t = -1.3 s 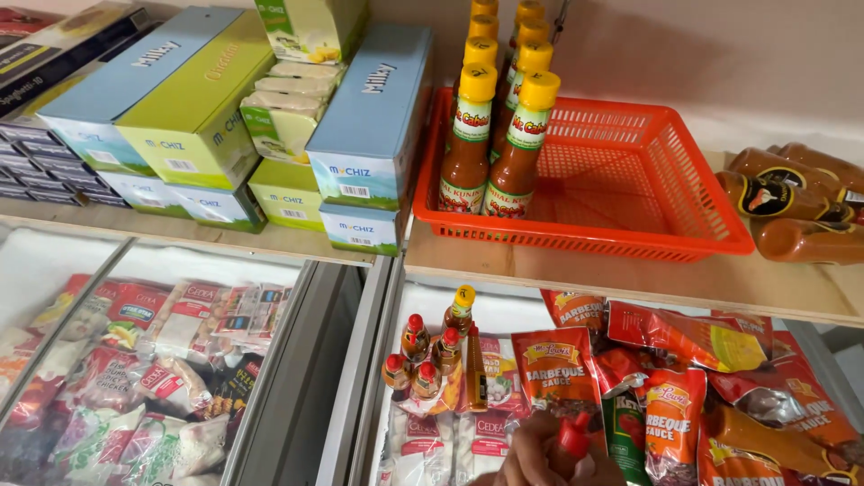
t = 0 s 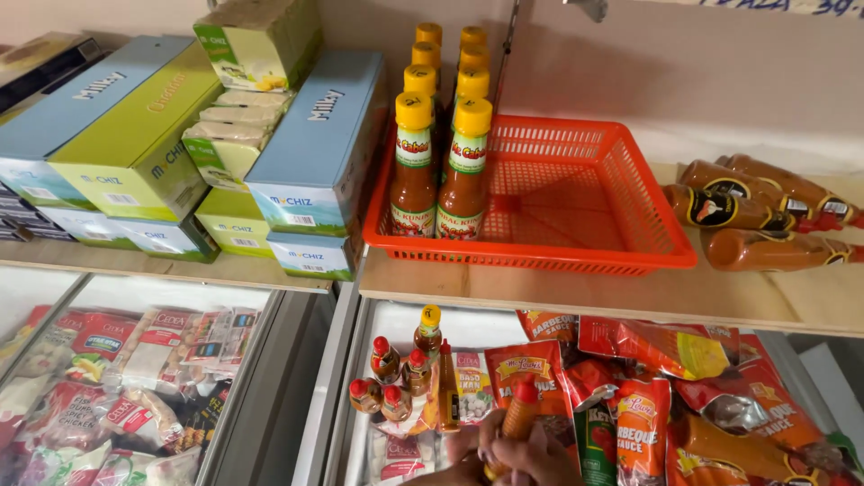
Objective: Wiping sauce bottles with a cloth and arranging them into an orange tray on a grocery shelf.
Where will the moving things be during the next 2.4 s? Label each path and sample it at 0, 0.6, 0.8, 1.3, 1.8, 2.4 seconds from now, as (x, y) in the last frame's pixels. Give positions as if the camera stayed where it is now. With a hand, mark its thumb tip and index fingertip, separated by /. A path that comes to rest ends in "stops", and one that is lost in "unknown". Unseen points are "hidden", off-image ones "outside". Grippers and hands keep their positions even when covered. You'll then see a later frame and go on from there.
slim sauce squeeze bottle with red nozzle cap: (514, 427) (786, 231) (688, 199) (686, 202) (671, 215) (671, 215)
pink wiping cloth: hidden (803, 263) (705, 224) (710, 235) (657, 322) (464, 396)
left hand: (505, 438)/(502, 405) (597, 410)/(573, 343) (600, 417)/(588, 383) (619, 378)/(616, 345) (589, 321)/(594, 275) (457, 462)/(457, 446)
right hand: (494, 457)/(482, 447) (735, 233)/(785, 207) (686, 195)/(714, 179) (658, 223)/(698, 200) (635, 301)/(650, 305) (450, 393)/(470, 360)

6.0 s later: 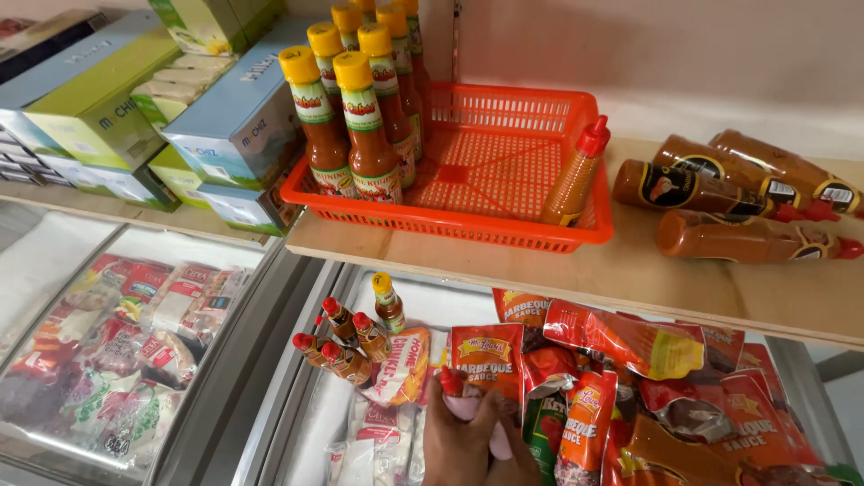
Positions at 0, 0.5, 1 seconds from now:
slim sauce squeeze bottle with red nozzle cap: (459, 401) (503, 461) (528, 394)
pink wiping cloth: (485, 421) (492, 432) (451, 379)
left hand: (509, 401)/(485, 386) (462, 365)/(481, 363) (458, 329)/(456, 372)

